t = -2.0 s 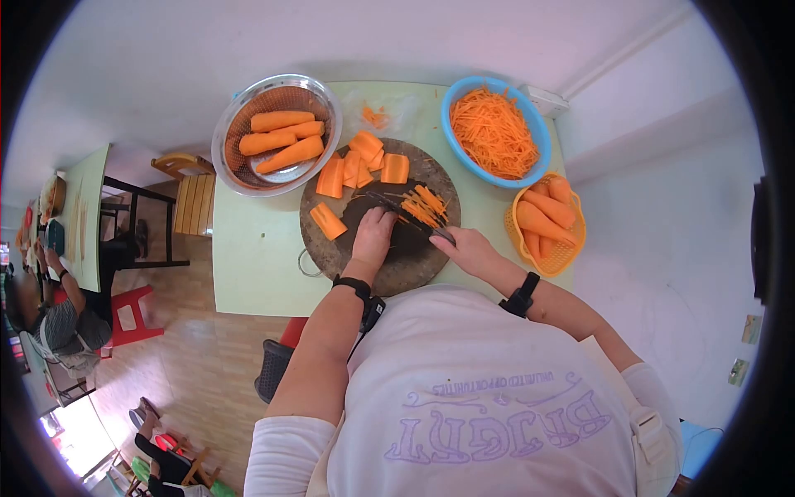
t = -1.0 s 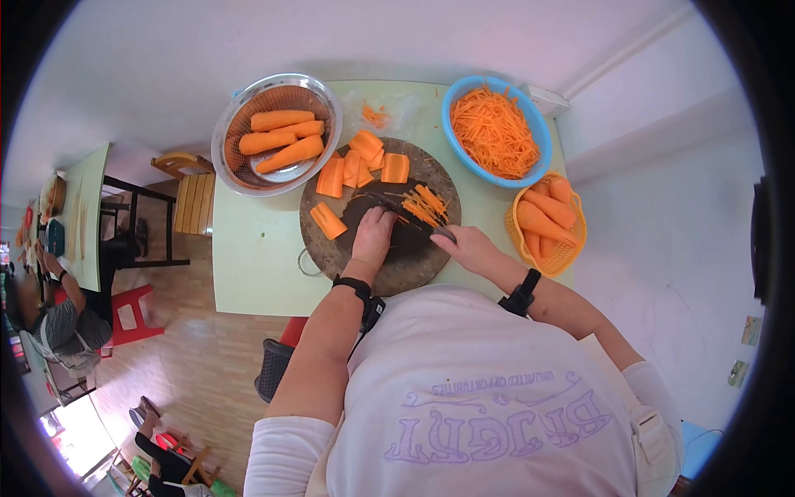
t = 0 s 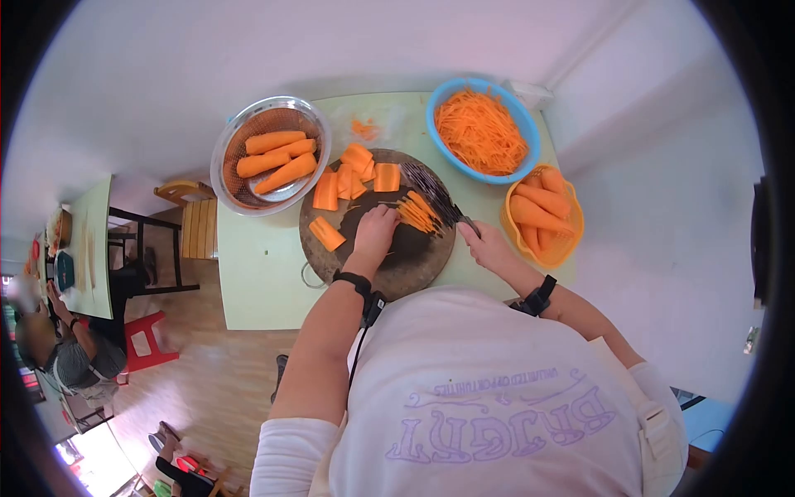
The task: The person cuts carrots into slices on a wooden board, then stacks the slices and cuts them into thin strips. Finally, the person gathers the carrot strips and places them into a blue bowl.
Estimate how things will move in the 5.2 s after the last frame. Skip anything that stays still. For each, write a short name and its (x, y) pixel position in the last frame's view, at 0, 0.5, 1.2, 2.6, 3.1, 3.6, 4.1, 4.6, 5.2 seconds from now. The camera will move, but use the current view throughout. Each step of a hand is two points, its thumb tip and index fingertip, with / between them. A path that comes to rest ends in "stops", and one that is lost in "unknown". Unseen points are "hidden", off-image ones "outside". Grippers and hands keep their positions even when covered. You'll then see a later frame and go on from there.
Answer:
dark cleaver knife: (437, 196) (422, 222) (418, 252) (433, 256) (457, 238) (462, 204) (469, 184) (468, 189) (522, 150)
bunch of thin carrot strips: (417, 212) (417, 212) (421, 212) (461, 139) hidden hidden hidden hidden hidden
left hand: (397, 222)/(396, 217) (377, 209)/(375, 201) (406, 202)/(415, 189) (463, 154)/(450, 141) (390, 202)/(388, 197) (388, 214)/(388, 210) (420, 212)/(423, 195) (424, 215)/(417, 210) (463, 134)/(454, 130)
right hand: (459, 228)/(464, 240) (450, 251)/(466, 247) (455, 283)/(470, 272) (472, 279)/(475, 266) (492, 260)/(494, 252) (493, 229)/(496, 229) (497, 216)/(500, 217) (490, 215)/(492, 212) (539, 202)/(536, 210)

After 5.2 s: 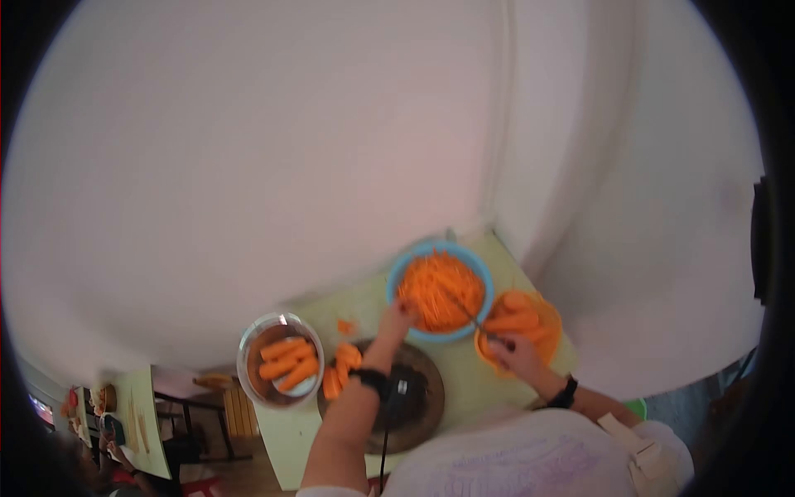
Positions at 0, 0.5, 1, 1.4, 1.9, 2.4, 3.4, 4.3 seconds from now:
dark cleaver knife: (463, 309) (480, 308) (437, 356) (416, 385) (413, 385) (427, 371) (409, 388) (405, 384)
stack of carrot slices: (337, 412) (337, 412) (337, 412) (340, 414) (351, 396) (359, 398) (373, 404) (384, 392)
stack of wide carrot slices: (375, 361) (375, 361) (375, 361) (375, 361) (375, 361) (379, 360) (380, 396) (389, 387)
left hand: (416, 313)/(411, 309) (400, 312)/(399, 312) (368, 398)/(363, 392) (337, 411)/(324, 406) (355, 393)/(349, 384) (379, 374)/(377, 349) (378, 410)/(369, 390) (386, 401)/(386, 390)
right hand: (490, 347)/(493, 350) (502, 342)/(501, 346) (467, 372)/(472, 377) (444, 397)/(454, 400) (435, 402)/(445, 406) (450, 386)/(458, 392) (429, 402)/(440, 404) (427, 400)/(440, 397)

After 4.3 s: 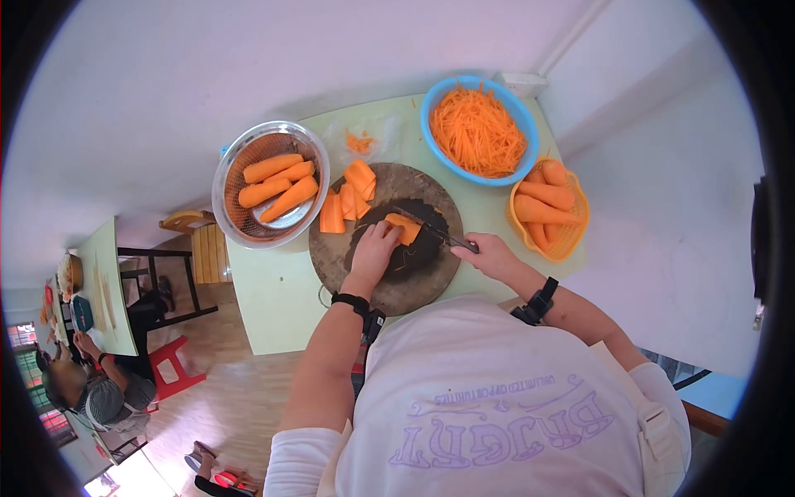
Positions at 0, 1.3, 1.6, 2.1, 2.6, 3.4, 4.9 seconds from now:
left hand: (396, 245)/(399, 231) (399, 228)/(397, 220) stops
right hand: (454, 252)/(464, 253) (448, 239)/(466, 245) stops

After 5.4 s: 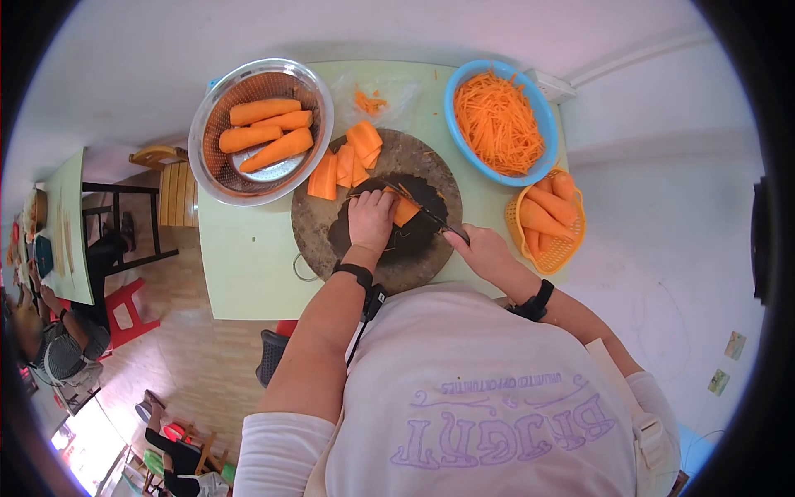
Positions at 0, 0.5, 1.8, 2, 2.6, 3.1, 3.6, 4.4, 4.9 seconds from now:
right hand: (447, 237)/(465, 243) (449, 236)/(466, 243) (442, 235)/(458, 239) (435, 233)/(451, 235) (442, 230)/(454, 237) (439, 237)/(455, 238) (442, 228)/(452, 234) (439, 238)/(456, 240) (439, 229)/(451, 234)

